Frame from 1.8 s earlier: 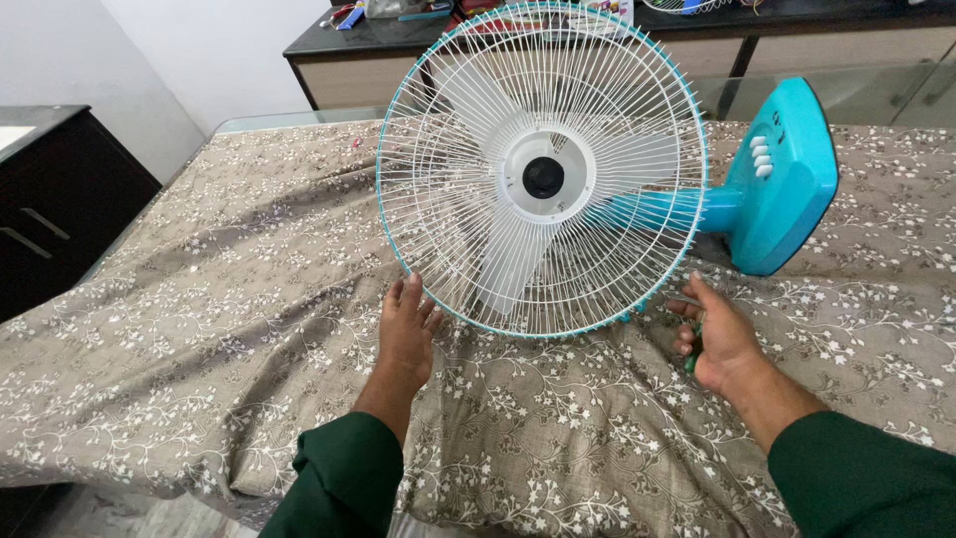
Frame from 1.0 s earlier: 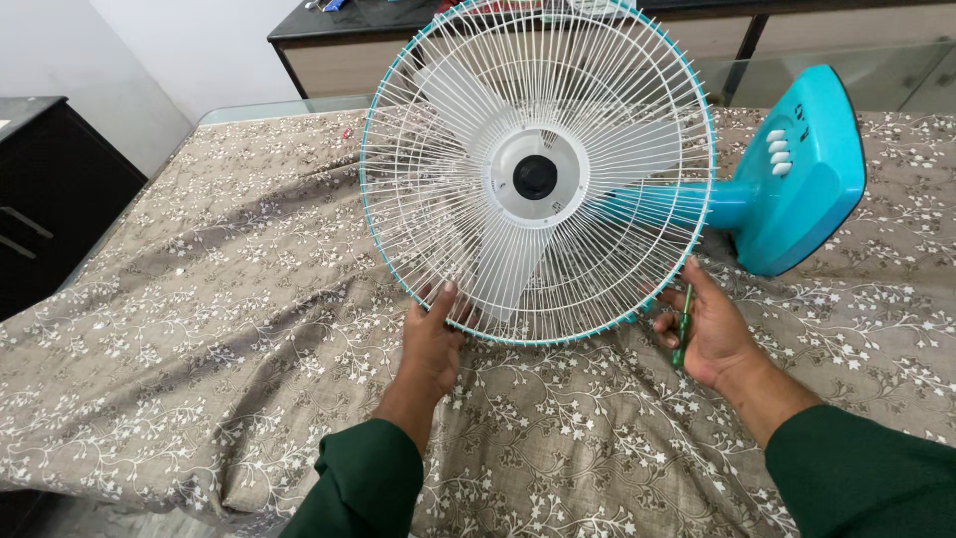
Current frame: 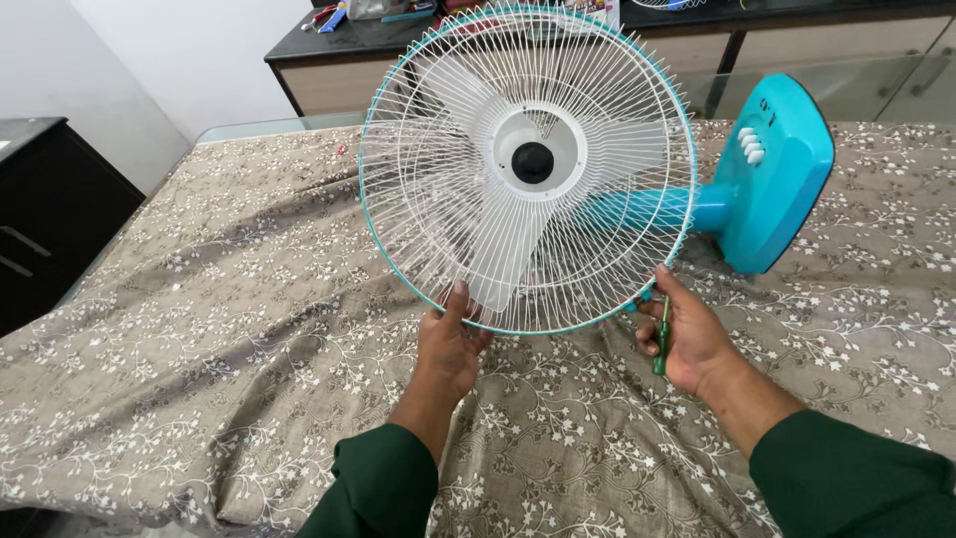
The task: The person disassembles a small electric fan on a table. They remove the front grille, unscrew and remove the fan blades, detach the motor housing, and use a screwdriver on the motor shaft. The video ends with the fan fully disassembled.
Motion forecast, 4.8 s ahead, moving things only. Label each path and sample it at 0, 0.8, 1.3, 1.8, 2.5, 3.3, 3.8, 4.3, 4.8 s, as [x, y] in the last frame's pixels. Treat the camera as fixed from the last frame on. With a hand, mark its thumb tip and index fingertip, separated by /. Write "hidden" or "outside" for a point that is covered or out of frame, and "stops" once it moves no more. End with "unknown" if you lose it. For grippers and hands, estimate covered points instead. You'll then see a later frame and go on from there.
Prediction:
white wire front grille: [535, 151] [539, 124] [542, 126] stops
green screwdriver: [662, 336] [669, 332] [685, 279] [692, 264] [696, 246] [689, 250] [694, 252] [685, 254] [693, 249]
translucent three-blade propeller: [529, 167] [532, 144] [536, 145] stops
black blade cap: [532, 161] [536, 136] [539, 139] stops
left hand: [458, 284]/[461, 294] [468, 237]/[460, 251] [470, 241]/[468, 255] stops
right hand: [664, 269]/[645, 287] [656, 308]/[640, 303] [697, 286]/[677, 269] [686, 276]/[690, 258] [691, 244]/[724, 220] [688, 249]/[703, 233] [691, 243]/[700, 234] [697, 235]/[697, 234] [689, 242]/[705, 228]

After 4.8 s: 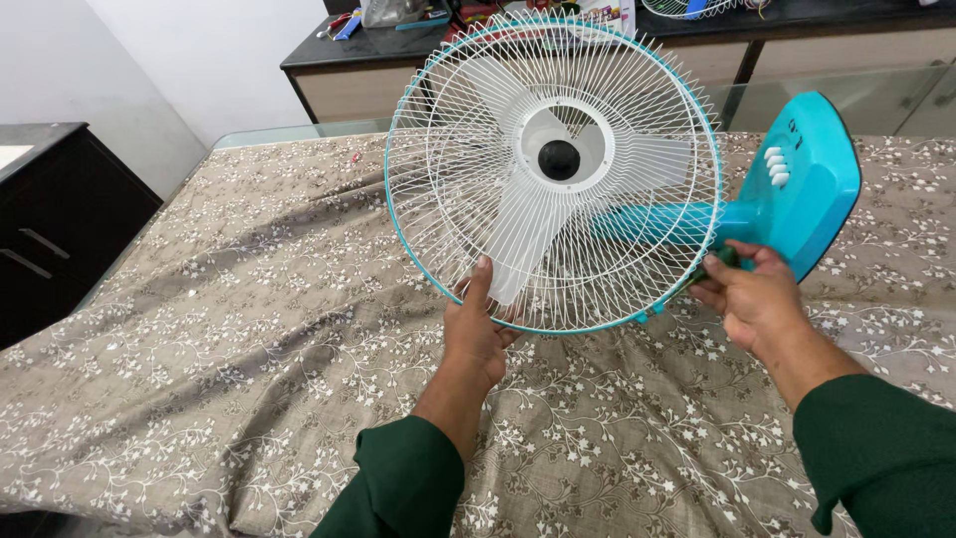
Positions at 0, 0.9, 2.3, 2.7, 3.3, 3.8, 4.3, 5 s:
turquoise table fan: [612, 194] [613, 197] [610, 206] stops
white wire front grille: [563, 146] [564, 149] [556, 175] [551, 189] [556, 195] stops
green screwdriver: [714, 265] [708, 274] [754, 244] [680, 303] [532, 357] hidden hidden hidden
translucent three-blade propeller: [556, 166] [556, 168] [550, 188] [545, 199] stops
black blade cap: [559, 160] [559, 162] [553, 185] [548, 195] stops
left hand: [484, 262]/[488, 272] [482, 265]/[484, 277] [490, 299]/[485, 301] [482, 319]/[489, 332] [448, 335]/[446, 324] stops
right hand: [710, 258]/[727, 243] [715, 256]/[730, 252] [737, 241]/[749, 223] [638, 294]/[659, 290] [515, 373]/[496, 328] [506, 347]/[501, 324] [494, 362]/[494, 320] [490, 357]/[456, 333]

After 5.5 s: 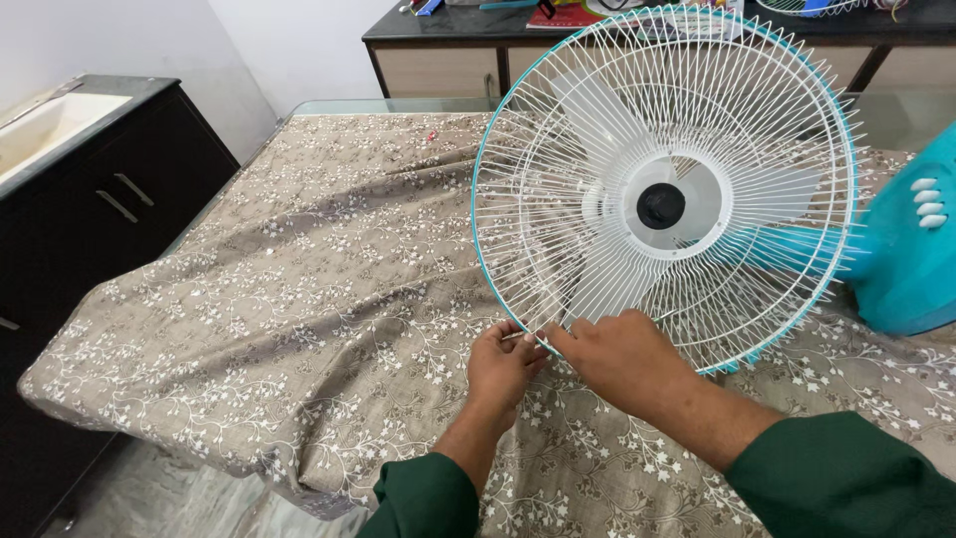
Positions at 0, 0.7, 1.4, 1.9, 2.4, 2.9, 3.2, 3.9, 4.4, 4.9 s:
turquoise table fan: [720, 226] [709, 225] [691, 228] [692, 227] [695, 228] [724, 218] [706, 215] [718, 209] [712, 212] [707, 212]
white wire front grille: [675, 202] [671, 207] [674, 215] [675, 213] [679, 215] [667, 199] [659, 205] [657, 196] [651, 203] [645, 205]
green screwdriver: [517, 335] [541, 267] hidden hidden hidden [594, 207] [754, 185] [894, 169] outside outside
translucent three-blade propeller: [657, 209] [657, 212] [660, 216] [662, 217] [663, 218] [642, 211] [636, 210] [652, 203] [648, 206] [643, 206]
black blade cap: [660, 206] [659, 210] [663, 215] [664, 215] [665, 216] [649, 208] [636, 201] [656, 209] [651, 210] [644, 211]
left hand: [530, 336]/[529, 327] [460, 223]/[473, 217] [470, 220]/[478, 219] [471, 222]/[480, 222] [473, 223]/[480, 221] [495, 168]/[479, 155] [672, 176]/[667, 163] [856, 172]/[850, 127] [836, 171]/[826, 130] [851, 191]/[816, 127]
right hand: [576, 356]/[550, 325] [519, 273]/[514, 237] [492, 251]/[510, 233] [497, 252]/[513, 226] [501, 254]/[516, 225] [576, 215]/[593, 195] [725, 191]/[751, 173] [929, 213]/outside [927, 214]/[932, 160] [945, 209]/[945, 163]

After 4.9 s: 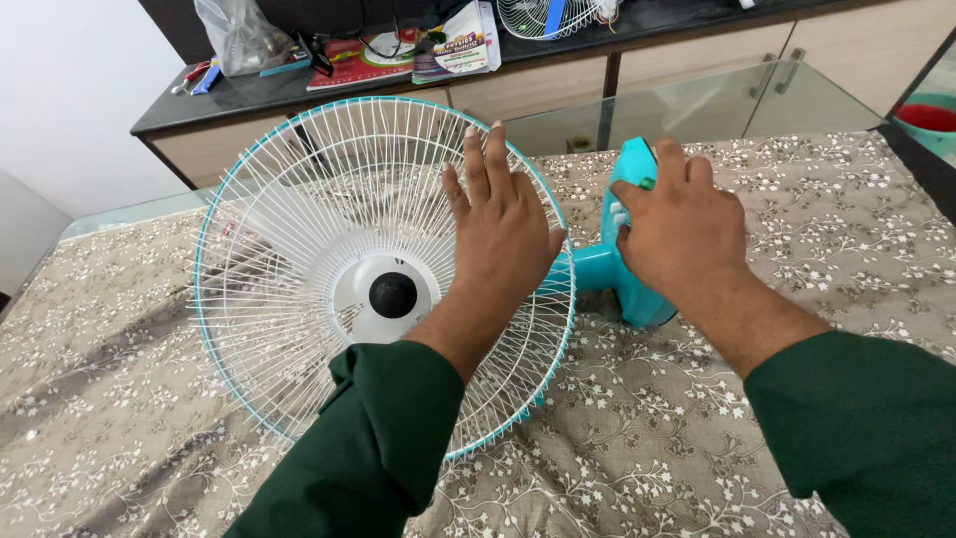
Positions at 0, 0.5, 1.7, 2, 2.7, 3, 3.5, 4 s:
turquoise table fan: [447, 281] [427, 287] [424, 289] [421, 294] [434, 327] stops
white wire front grille: [382, 293] [367, 302] [366, 301] [364, 306] [359, 318] [367, 314] [372, 309] [290, 298]
green screwdriver: [647, 184] [563, 189] [565, 190] [528, 221] [381, 348] [341, 394] [394, 376] [287, 416]
black blade cap: [391, 294] [376, 302] stops
left hand: [559, 230]/[509, 180] [546, 241]/[500, 194] [551, 241]/[504, 190] [547, 267]/[532, 195] [424, 377]/[399, 320] [373, 396]/[361, 389] [450, 399]/[401, 364] [401, 408]/[328, 378]
right hand: [628, 231]/[616, 190] [552, 200]/[554, 193] [560, 194]/[554, 196] [559, 185]/[567, 188] [396, 306]/[417, 285] [347, 364]/[372, 303] [499, 324]/[558, 272] [483, 330]/[542, 292]

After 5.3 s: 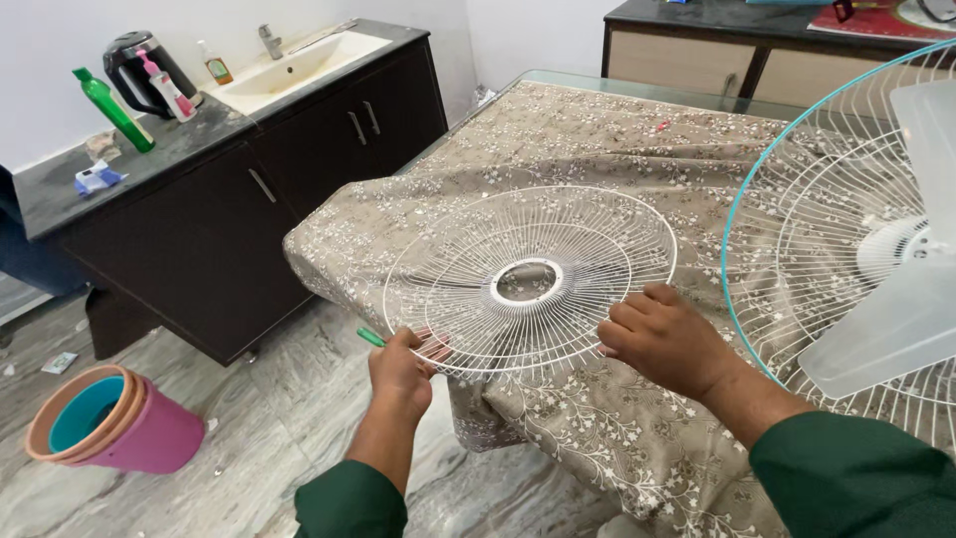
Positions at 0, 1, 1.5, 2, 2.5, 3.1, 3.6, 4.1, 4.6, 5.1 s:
turquoise table fan: [889, 247] [889, 247] [889, 247] outside outside outside stops
white wire front grille: [527, 282] [524, 263] [542, 264] stops
green screwdriver: [373, 339] [670, 360] [747, 386] [715, 377] stops
translucent three-blade propeller: [919, 262] [919, 262] [919, 262] outside outside outside outside outside outside outside
left hand: [414, 338]/[413, 333] [633, 367]/[622, 358] [709, 384]/[677, 329] [738, 325]/[726, 301] [743, 400]/[726, 365] [809, 340]/[796, 317] outside/[952, 308] outside outside outside
right hand: [608, 353]/[617, 340] [724, 422]/[704, 375] outside outside outside outside outside outside outside outside

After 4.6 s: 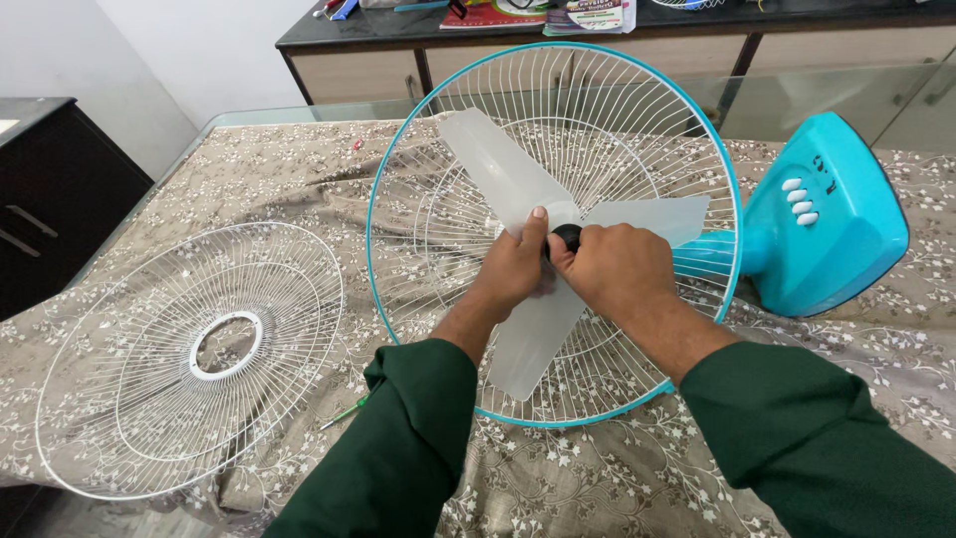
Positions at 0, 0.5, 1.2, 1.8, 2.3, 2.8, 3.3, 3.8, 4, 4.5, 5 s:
left hand: [538, 210]/[556, 248] [541, 210]/[555, 247] [527, 235]/[556, 258] [525, 234]/[557, 255] [523, 283]/[479, 236] [552, 288]/[544, 204] [556, 287]/[540, 206] stops
right hand: [551, 242]/[595, 259] [560, 269]/[582, 241] [549, 261]/[595, 260] [546, 257]/[583, 243] [562, 283]/[551, 238] [559, 266]/[571, 236] [562, 261]/[582, 237] [558, 263]/[588, 240] [571, 264]/[560, 238] [565, 269]/[581, 239] [573, 279]/[593, 243]

